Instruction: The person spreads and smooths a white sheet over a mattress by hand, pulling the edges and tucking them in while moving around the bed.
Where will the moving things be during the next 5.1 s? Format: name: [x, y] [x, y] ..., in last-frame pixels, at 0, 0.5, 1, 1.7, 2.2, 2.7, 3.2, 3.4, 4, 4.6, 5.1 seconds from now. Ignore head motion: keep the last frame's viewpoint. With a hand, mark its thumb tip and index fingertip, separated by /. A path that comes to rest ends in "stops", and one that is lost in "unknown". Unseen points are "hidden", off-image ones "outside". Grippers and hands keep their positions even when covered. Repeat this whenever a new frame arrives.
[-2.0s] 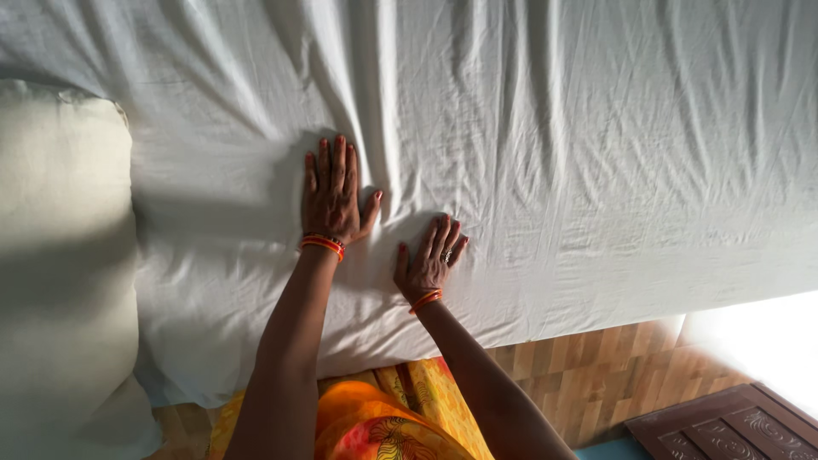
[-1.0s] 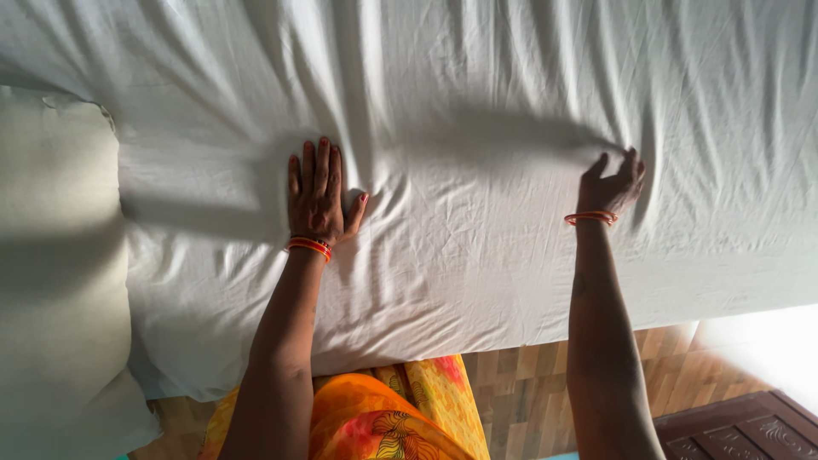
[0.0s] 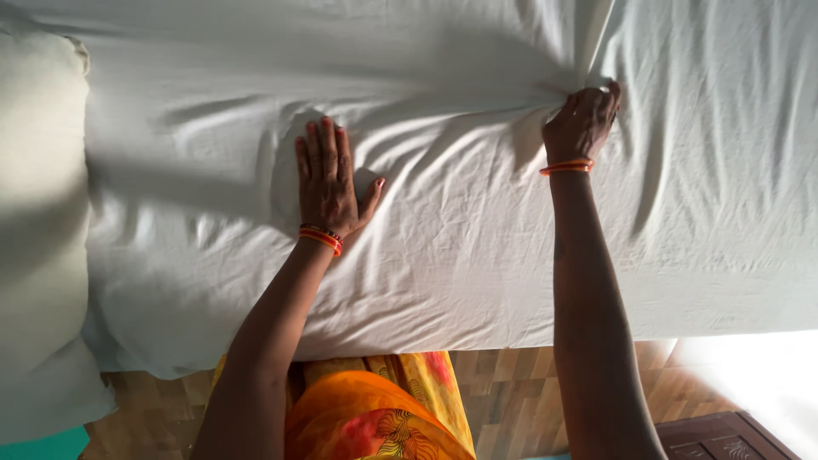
white bed sheet: [447, 166] [449, 169] [458, 179] [465, 177] [480, 199] [507, 226] [546, 228] [557, 232] [553, 237] [533, 243] [513, 235]
left hand: [375, 177]/[335, 126] [370, 175]/[335, 126] [368, 173]/[336, 126] [366, 172]/[334, 124] [369, 173]/[335, 128] [523, 234]/[511, 189] [570, 267]/[569, 251] [566, 265]/[564, 263] [568, 272]/[563, 274] [511, 329]/[505, 328] [512, 380]/[509, 374]
right hand: [577, 101]/[579, 101] [622, 120]/[645, 117] [638, 129]/[651, 130] [526, 241]/[570, 230] [507, 248]/[548, 227] [515, 249]/[546, 227] [661, 212]/[667, 205] [662, 210]/[662, 211] [668, 234]/[668, 232] [595, 317]/[593, 307] [585, 330]/[586, 330]

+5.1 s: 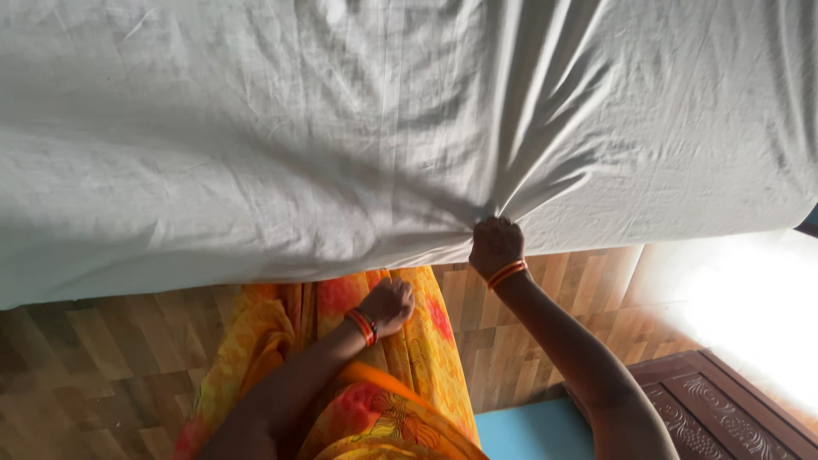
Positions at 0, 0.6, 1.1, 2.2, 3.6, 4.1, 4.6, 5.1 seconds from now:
white bed sheet: [390, 134] [400, 106] [379, 83] [386, 198] [424, 191] [438, 187] [442, 167] [450, 168]
left hand: [403, 304]/[400, 298] [322, 181]/[280, 140] [320, 183]/[282, 142] [310, 180]/[279, 143] [461, 277]/[462, 269] [466, 225]/[459, 188] [462, 226]/[457, 189] [458, 225]/[453, 188]
right hand: [479, 240]/[481, 241] [375, 186]/[402, 143] [373, 191]/[398, 148] [389, 207]/[397, 180] [551, 244]/[560, 244] [554, 213]/[557, 220] [593, 193]/[597, 193] [607, 168]/[607, 173]

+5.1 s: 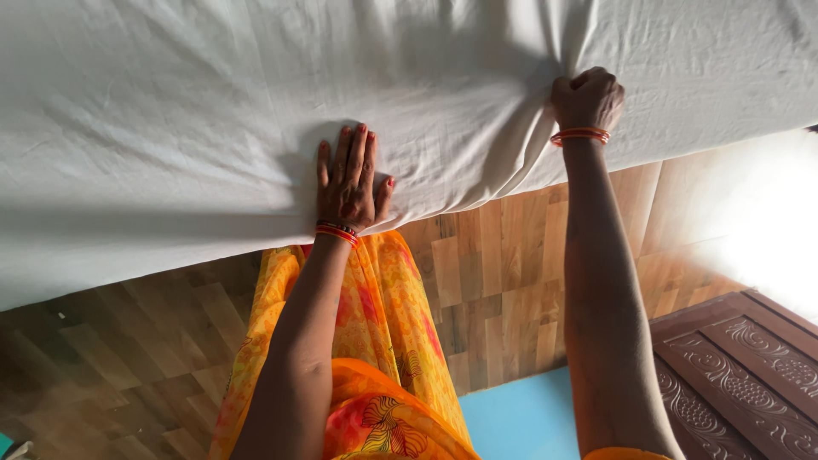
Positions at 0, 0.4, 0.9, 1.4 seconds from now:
white bed sheet: [371, 112] [374, 103] [324, 106] [270, 125]
left hand: [387, 178]/[368, 134] [387, 179]/[368, 135] [388, 182]/[368, 139] [162, 196]/[96, 174]
right hand: [568, 81]/[571, 88] [512, 84]/[558, 46] [436, 104]/[479, 67] [439, 96]/[482, 62]

